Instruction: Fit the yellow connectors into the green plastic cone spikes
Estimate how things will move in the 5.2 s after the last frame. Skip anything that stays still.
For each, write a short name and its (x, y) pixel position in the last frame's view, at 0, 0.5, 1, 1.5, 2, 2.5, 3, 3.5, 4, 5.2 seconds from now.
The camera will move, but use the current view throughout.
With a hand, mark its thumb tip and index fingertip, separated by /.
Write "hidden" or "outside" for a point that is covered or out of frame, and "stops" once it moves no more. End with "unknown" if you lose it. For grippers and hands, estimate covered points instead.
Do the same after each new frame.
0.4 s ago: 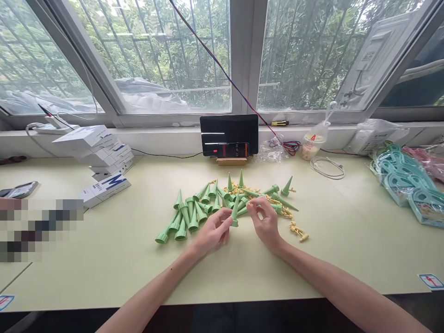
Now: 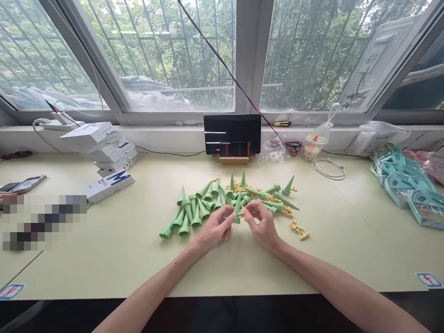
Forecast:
right hand: (245, 210)/(246, 211) (243, 212)/(245, 213) (242, 214)/(239, 206) (242, 213)/(238, 211) (242, 212)/(240, 218) (244, 210)/(249, 226) (239, 214)/(239, 212) (242, 211)/(249, 224) (238, 215)/(237, 206) (239, 215)/(239, 210)

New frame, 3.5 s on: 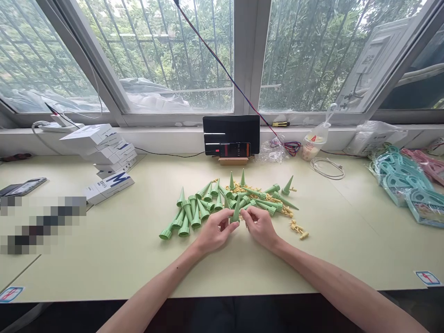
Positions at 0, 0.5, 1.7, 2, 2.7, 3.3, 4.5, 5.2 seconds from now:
green plastic cone spike: (237, 212) (230, 205) (232, 206) (233, 207) (234, 208) (235, 215) (238, 210) (235, 209)
left hand: (238, 223)/(237, 220) (234, 213)/(233, 219) (234, 213)/(234, 221) (236, 218)/(234, 218) (233, 212)/(237, 214) (236, 218)/(239, 217) stops
right hand: (242, 211)/(249, 224) (238, 215)/(237, 207) (239, 215)/(239, 211) (240, 214)/(241, 219) (239, 214)/(238, 211) (240, 213)/(247, 227) (244, 210)/(252, 224) (241, 214)/(244, 225)

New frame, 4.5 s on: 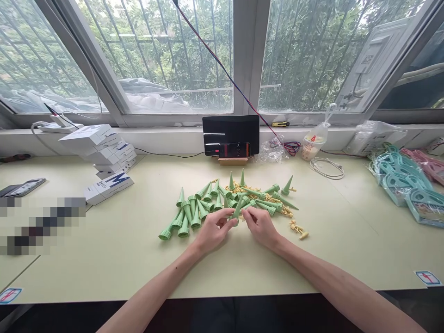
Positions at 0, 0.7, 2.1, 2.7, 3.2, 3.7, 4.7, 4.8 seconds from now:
left hand: (237, 220)/(236, 213) (235, 217)/(234, 212) (237, 221)/(237, 217) (232, 210)/(232, 212) (234, 219)/(237, 215) (231, 210)/(231, 213) (235, 215)/(235, 212) (232, 211)/(232, 211)
right hand: (243, 210)/(251, 224) (241, 214)/(244, 225) (243, 212)/(249, 228) (240, 215)/(238, 212) (240, 213)/(242, 227) (237, 218)/(239, 218) (241, 211)/(242, 222) (239, 214)/(238, 213)

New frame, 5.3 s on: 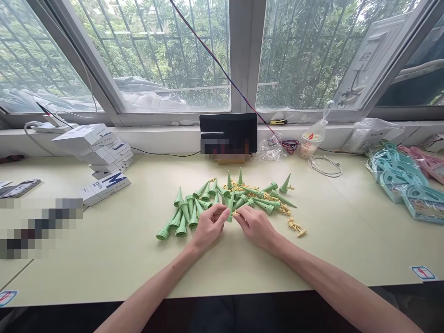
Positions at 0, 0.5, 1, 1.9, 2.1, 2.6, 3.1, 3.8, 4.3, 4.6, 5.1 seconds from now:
green plastic cone spike: (230, 208) (229, 210) (231, 210) (230, 213) (228, 217) (232, 221) (232, 219) (228, 218) (233, 215) (234, 213) (235, 209)
left hand: (230, 210)/(229, 213) (227, 207)/(227, 214) (231, 212)/(228, 214) (225, 206)/(229, 208) (231, 210)/(230, 207) (232, 215)/(229, 208) (232, 215)/(228, 205) (226, 210)/(232, 217) (231, 219)/(234, 202) (235, 225)/(229, 195) (231, 217)/(234, 203)
right hand: (236, 214)/(237, 221) (234, 217)/(234, 218) (236, 217)/(239, 226) (240, 212)/(243, 221) (239, 214)/(241, 223) (238, 215)/(247, 226) (236, 212)/(240, 225) (237, 223)/(241, 232) (239, 216)/(244, 227) (239, 214)/(248, 226) (240, 209)/(243, 222)

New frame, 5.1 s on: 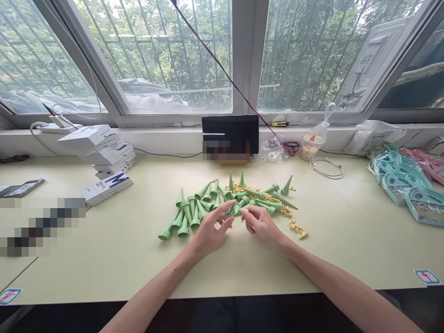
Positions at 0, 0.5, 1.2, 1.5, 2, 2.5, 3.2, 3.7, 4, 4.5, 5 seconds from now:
green plastic cone spike: (237, 210) (231, 226) (233, 226) (232, 230) (235, 229) (238, 231) stops
left hand: (233, 218)/(236, 204) (234, 214)/(236, 210) (234, 216)/(235, 210) (236, 216)/(241, 213) (236, 216)/(235, 216) (232, 216)/(232, 220) (230, 214)/(229, 226) (230, 215)/(228, 227) (230, 216)/(229, 227) (230, 216)/(227, 228) (231, 216)/(224, 230)
right hand: (241, 210)/(245, 223) (238, 219)/(248, 230) (236, 216)/(239, 229) (238, 218)/(239, 233) (249, 203)/(249, 221) (240, 215)/(249, 230) (277, 188)/(270, 186) (277, 190)/(271, 192) (276, 193)/(271, 196) (273, 195)/(269, 200) (273, 198)/(270, 201)

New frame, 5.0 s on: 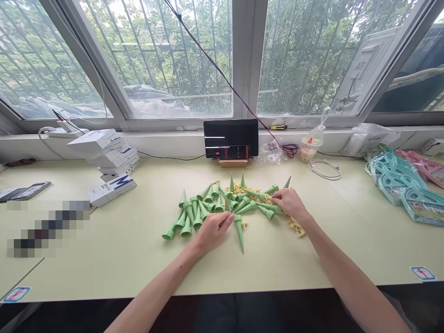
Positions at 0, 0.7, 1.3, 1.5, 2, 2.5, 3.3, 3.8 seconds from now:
small yellow connector: hidden hidden hidden hidden hidden (273, 202) (256, 213) (241, 223)
left hand: (233, 215)/(226, 229) (233, 216)/(227, 229) (233, 216)/(225, 229) (233, 217)/(225, 229) (233, 218)/(226, 230) (234, 217)/(225, 230) (238, 225)/(236, 227) (238, 224)/(236, 230)
right hand: (273, 198)/(270, 202) (274, 200)/(272, 203) (268, 190)/(270, 196) (270, 189)/(272, 195) (274, 198)/(273, 201) (275, 203)/(275, 206) (243, 219)/(243, 224) (242, 218)/(243, 223)

